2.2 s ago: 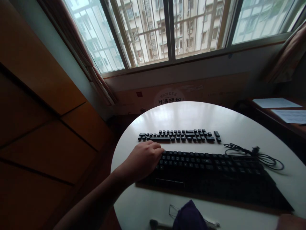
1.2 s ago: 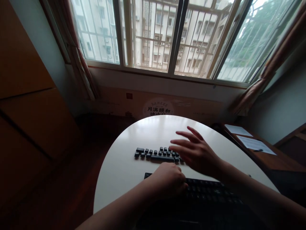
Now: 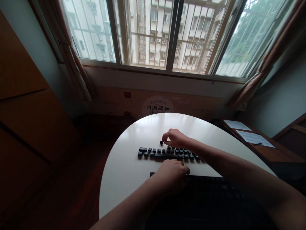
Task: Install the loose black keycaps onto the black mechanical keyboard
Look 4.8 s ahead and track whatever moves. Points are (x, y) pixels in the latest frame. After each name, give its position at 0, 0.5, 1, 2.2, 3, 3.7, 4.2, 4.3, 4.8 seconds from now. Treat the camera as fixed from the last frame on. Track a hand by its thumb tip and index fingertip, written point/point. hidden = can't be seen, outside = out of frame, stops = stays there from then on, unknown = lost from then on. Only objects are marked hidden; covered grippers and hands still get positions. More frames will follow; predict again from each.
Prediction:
small black keycap: (162, 143) (161, 142) (194, 143) (200, 175) hidden hidden hidden hidden hidden
left hand: (187, 181)/(185, 180) (187, 180)/(185, 180) (188, 163)/(183, 166) (196, 183)/(192, 178) (185, 175)/(176, 173) (193, 203)/(184, 176) (191, 206)/(182, 178) (192, 206)/(182, 179) (191, 207)/(181, 182)
right hand: (164, 143)/(163, 142) (160, 142)/(162, 140) (193, 147)/(192, 144) (201, 177)/(198, 176) (194, 203)/(193, 202) (197, 204)/(199, 200) (174, 144)/(172, 144) (171, 144)/(170, 143) (166, 146)/(168, 145)

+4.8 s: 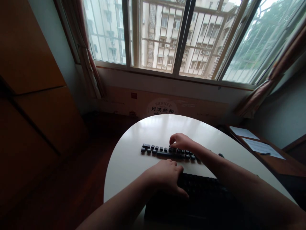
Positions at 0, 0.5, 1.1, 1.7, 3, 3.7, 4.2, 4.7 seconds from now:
small black keycap: (171, 147) (193, 150) hidden hidden hidden hidden hidden hidden
left hand: (190, 202)/(181, 178) (189, 200)/(182, 178) (188, 190)/(184, 175) (192, 193)/(185, 176) (193, 195)/(185, 177) stops
right hand: (168, 145)/(171, 144) (192, 151)/(191, 149) (203, 193)/(199, 197) (201, 196)/(199, 202) (201, 198)/(201, 203) (200, 195)/(200, 203) (197, 195)/(203, 204) (196, 195)/(202, 204)

